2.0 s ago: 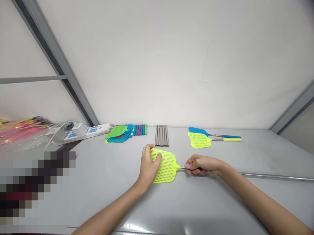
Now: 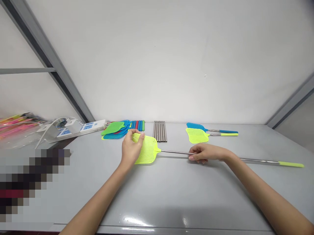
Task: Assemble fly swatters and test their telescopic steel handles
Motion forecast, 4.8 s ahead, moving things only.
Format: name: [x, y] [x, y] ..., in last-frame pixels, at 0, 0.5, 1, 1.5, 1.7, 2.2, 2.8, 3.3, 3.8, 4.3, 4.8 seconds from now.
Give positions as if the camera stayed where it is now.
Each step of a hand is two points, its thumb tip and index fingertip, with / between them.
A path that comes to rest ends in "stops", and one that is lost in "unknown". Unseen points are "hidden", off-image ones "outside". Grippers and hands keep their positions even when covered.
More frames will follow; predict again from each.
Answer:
neon yellow fly swatter with extended steel handle: [185, 153] [184, 157] [185, 159] [186, 161] stops
left hand: [144, 134]/[141, 135] [145, 139]/[144, 140] [145, 141]/[144, 141] [149, 144]/[147, 144] [149, 144]/[148, 144] [150, 144]/[149, 145] stops
right hand: [190, 160]/[194, 161] [187, 158]/[192, 166] [189, 160]/[198, 166] [188, 162]/[197, 168] [188, 163]/[196, 168] [187, 161]/[194, 170] stops

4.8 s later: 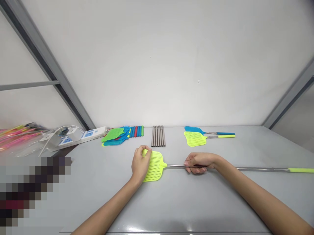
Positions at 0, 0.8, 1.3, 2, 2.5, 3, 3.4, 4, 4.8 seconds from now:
left hand: [149, 150]/[150, 151] [150, 149]/[150, 150] [152, 148]/[152, 149] [168, 165]/[172, 166] [161, 159]/[157, 165] [164, 166]/[161, 170] [164, 168]/[161, 171] [167, 170]/[164, 174] [171, 169]/[165, 174]
right hand: [185, 165]/[191, 173] [184, 165]/[190, 173] [182, 166]/[188, 173] [181, 163]/[182, 174] [186, 159]/[190, 167] [186, 165]/[194, 170] [185, 166]/[193, 171] [184, 168]/[192, 173] [181, 166]/[186, 176]

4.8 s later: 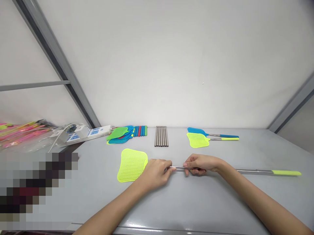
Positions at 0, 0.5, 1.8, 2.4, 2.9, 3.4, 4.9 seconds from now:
left hand: [174, 168]/[168, 173] [171, 164]/[164, 170] [172, 168]/[168, 175] [176, 169]/[172, 178] [178, 170]/[175, 179] [180, 171]/[177, 181] [178, 165]/[183, 166]
right hand: [184, 166]/[188, 176] [190, 167]/[193, 171] [186, 170]/[194, 177] [184, 171]/[192, 179] [184, 172]/[190, 180] [183, 174]/[190, 183] [182, 170]/[181, 169]

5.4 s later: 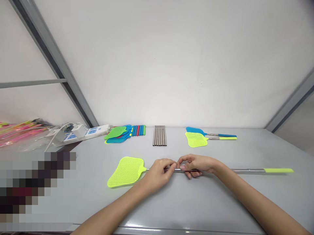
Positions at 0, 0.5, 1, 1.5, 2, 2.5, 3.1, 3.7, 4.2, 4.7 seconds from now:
neon yellow fly swatter with extended steel handle: [179, 170] [180, 163] [181, 161] [184, 160] [185, 163] [185, 165] [182, 169] [179, 174] [181, 173] [181, 171]
left hand: [176, 165]/[180, 170] [168, 163]/[166, 167] [162, 160]/[152, 164] [162, 161]/[153, 167] [163, 164]/[157, 171] [166, 167]/[159, 173] [168, 170]/[163, 177] [172, 176]/[168, 182] [176, 175]/[172, 181] [177, 172]/[180, 175]
right hand: [181, 169]/[179, 169] [186, 163]/[183, 164] [186, 157]/[188, 162] [192, 160]/[194, 164] [191, 162]/[194, 168] [189, 164]/[194, 171] [185, 167]/[189, 176] [184, 175]/[183, 184] [181, 173]/[181, 182] [180, 169]/[181, 178]

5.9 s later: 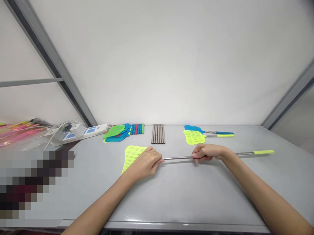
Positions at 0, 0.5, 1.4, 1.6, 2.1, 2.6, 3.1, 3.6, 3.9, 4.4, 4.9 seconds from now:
neon yellow fly swatter with extended steel handle: [184, 157] [184, 164] [185, 155] [185, 155] [183, 159] [182, 159] [184, 161] [181, 157] [180, 154] [178, 158] [177, 158]
left hand: [163, 160]/[157, 167] [164, 162]/[159, 169] [160, 157]/[153, 164] [160, 157]/[154, 165] [163, 160]/[156, 166] [163, 160]/[156, 168] [165, 162]/[159, 169] [162, 157]/[156, 163] [159, 154]/[152, 162] [159, 158]/[153, 164] [160, 158]/[153, 164]
right hand: [192, 158]/[199, 164] [189, 163]/[197, 167] [193, 154]/[197, 158] [191, 155]/[198, 160] [191, 159]/[194, 163] [188, 158]/[194, 162] [188, 160]/[198, 166] [188, 161]/[189, 163] [186, 156]/[194, 156] [182, 158]/[191, 165] [182, 158]/[186, 165]

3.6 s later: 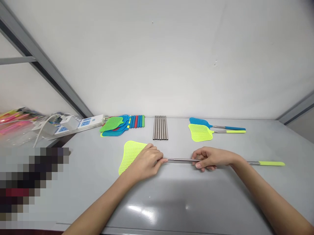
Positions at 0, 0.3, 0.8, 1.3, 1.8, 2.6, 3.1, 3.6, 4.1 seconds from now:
neon yellow fly swatter with extended steel handle: [187, 160] [186, 156] [184, 160] [183, 160] [183, 154] [186, 162] [186, 160] [184, 162] [184, 166]
left hand: [166, 159]/[159, 166] [162, 156]/[155, 163] [162, 159]/[155, 166] [164, 160]/[155, 166] [162, 157]/[156, 163] [167, 160]/[161, 168] [168, 160]/[161, 168] [166, 164]/[160, 171] [169, 167]/[163, 174]
right hand: [196, 166]/[196, 165] [193, 158]/[202, 158] [188, 159]/[198, 167] [188, 160]/[192, 167] [191, 153]/[199, 159] [191, 159]/[202, 169] [193, 160]/[193, 165] [189, 162]/[196, 169] [187, 164]/[195, 175]

